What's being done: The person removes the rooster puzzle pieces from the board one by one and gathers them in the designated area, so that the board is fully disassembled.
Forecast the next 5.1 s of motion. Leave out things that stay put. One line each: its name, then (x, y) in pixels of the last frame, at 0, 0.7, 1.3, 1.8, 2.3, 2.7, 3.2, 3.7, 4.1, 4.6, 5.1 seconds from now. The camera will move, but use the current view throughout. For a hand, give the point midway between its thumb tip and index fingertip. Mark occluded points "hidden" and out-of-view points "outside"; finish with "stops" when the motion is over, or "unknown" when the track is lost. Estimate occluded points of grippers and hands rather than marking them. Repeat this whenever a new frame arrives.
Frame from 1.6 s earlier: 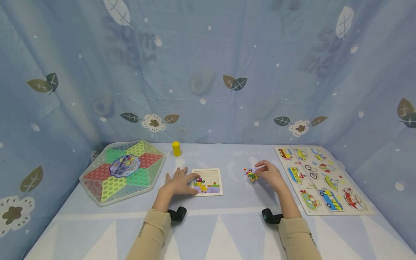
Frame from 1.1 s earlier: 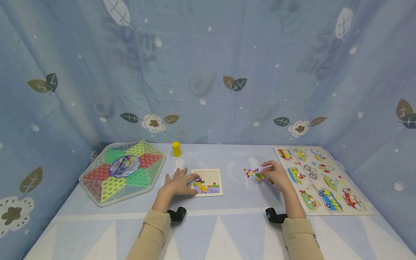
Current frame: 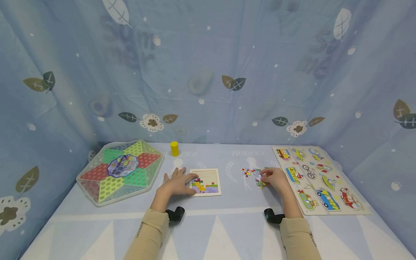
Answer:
purple, red and yellow puzzle piece: (198, 181) (198, 181) (198, 181) (198, 181) (198, 181) (198, 181) (198, 181) (198, 181) (198, 179) (200, 175) (214, 172)
right hand: (259, 177) (259, 173) (250, 171) (239, 169) (224, 169) (213, 172) (202, 177) (196, 182) (196, 180) (201, 173) (215, 170)

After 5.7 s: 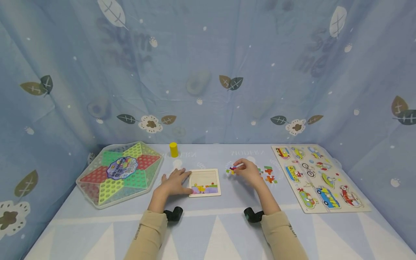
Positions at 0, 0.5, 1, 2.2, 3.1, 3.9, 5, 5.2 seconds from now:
purple, red and yellow puzzle piece: (231, 170) (241, 170) (244, 173) (248, 180) stops
lilac corner puzzle piece with green stripe: (212, 188) (212, 188) (212, 188) (212, 188) (212, 188) (212, 188) (230, 177) (236, 177)
right hand: (233, 169) (242, 169) (246, 171) (248, 177) (216, 184) (212, 190) (228, 176) (235, 176)

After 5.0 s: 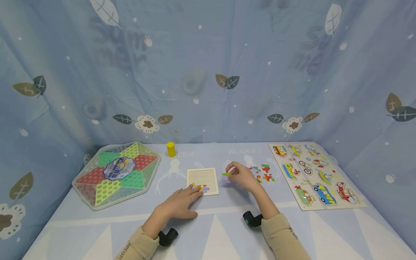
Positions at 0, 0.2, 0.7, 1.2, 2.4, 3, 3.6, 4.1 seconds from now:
lilac corner puzzle piece with green stripe: (227, 176) (233, 176) (251, 180) (263, 184) (271, 189) stops
right hand: (225, 175) (232, 174) (250, 177) (262, 181) (269, 182) (246, 175) (221, 178) (205, 185)

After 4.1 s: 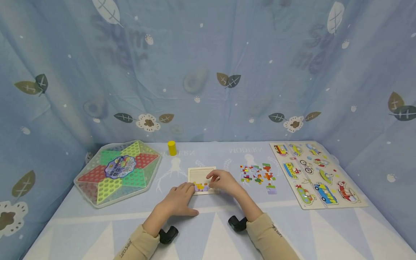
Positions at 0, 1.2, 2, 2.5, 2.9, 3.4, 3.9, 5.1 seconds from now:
yellow and lilac puzzle piece: (203, 187) (211, 179) (227, 177) (243, 181) (254, 187) stops
right hand: (206, 184) (212, 178) (230, 177) (245, 181) (256, 186) (258, 187) (243, 177) (192, 189)

